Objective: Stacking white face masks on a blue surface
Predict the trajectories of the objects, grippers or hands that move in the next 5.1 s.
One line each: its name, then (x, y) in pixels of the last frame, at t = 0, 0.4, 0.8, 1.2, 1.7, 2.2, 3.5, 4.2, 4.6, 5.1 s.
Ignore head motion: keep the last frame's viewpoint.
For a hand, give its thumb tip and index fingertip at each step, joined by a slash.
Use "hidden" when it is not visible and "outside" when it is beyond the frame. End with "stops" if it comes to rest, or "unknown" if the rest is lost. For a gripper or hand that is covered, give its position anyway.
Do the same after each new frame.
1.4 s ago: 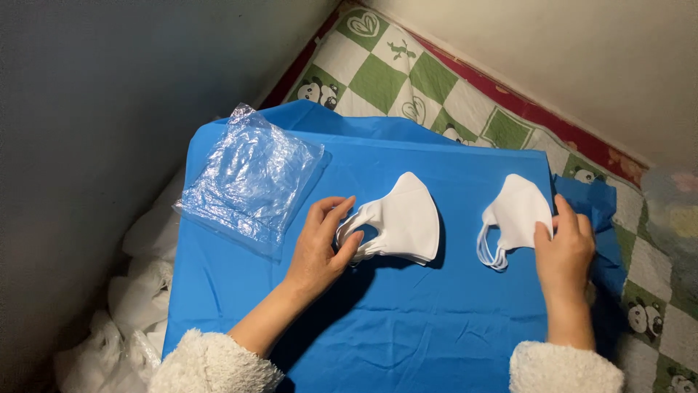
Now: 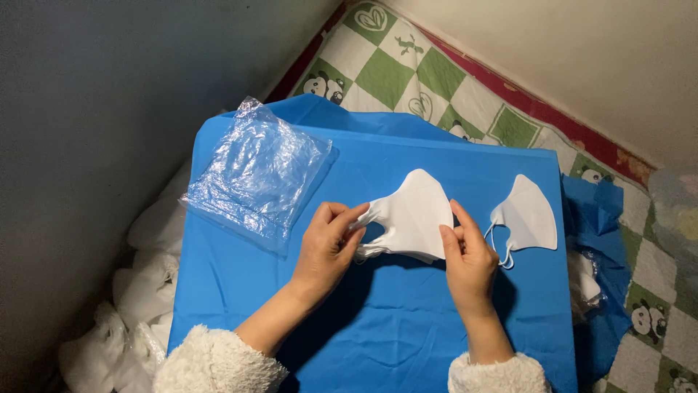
white face mask: (528, 215) (528, 215) (528, 215) (528, 215) (528, 212) (532, 211) (417, 213) hidden hidden hidden
stack of white face masks: (408, 226) (408, 226) (408, 226) (408, 226) (408, 226) (408, 226) (408, 226) (415, 223) (418, 225) (394, 250)
left hand: (361, 228)/(366, 203) (358, 229)/(367, 206) (358, 230)/(366, 210) (363, 231)/(362, 201) (362, 228)/(361, 200) (361, 227)/(361, 198) (362, 226)/(362, 201) (414, 210)/(387, 184) (403, 205)/(398, 201) (384, 245)/(397, 206)
right hand: (447, 227)/(455, 205) (439, 228)/(433, 211) (443, 229)/(435, 212) (546, 226)/(557, 204) (538, 228)/(567, 201) (556, 228)/(558, 222) (441, 224)/(455, 201) (428, 227)/(454, 198) (428, 229)/(455, 198) (409, 263)/(420, 225)

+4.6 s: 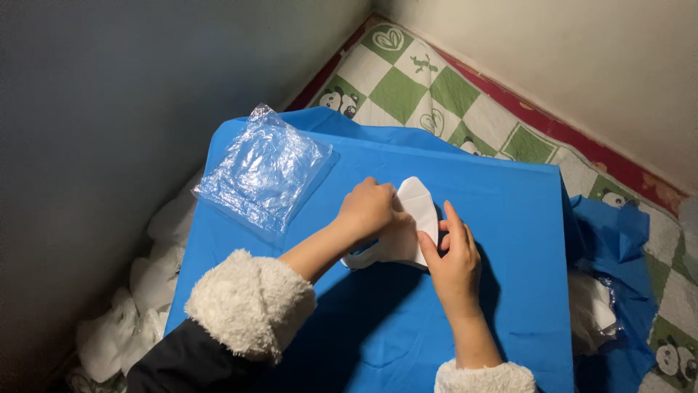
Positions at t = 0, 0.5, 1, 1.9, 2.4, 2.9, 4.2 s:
stack of white face masks: (407, 228) (372, 242) (357, 247) (348, 251) (348, 255) (345, 264) (340, 286)
left hand: (397, 210)/(393, 206) (364, 239)/(378, 202) (360, 241)/(366, 220) (363, 243)/(369, 238) (363, 247)/(366, 243) (359, 255)/(364, 250) (339, 290)/(350, 276)
right hand: (421, 235)/(449, 206) (395, 263)/(409, 228) (381, 271)/(397, 219) (378, 271)/(392, 222) (368, 272)/(384, 223) (371, 279)/(385, 227) (370, 306)/(380, 252)

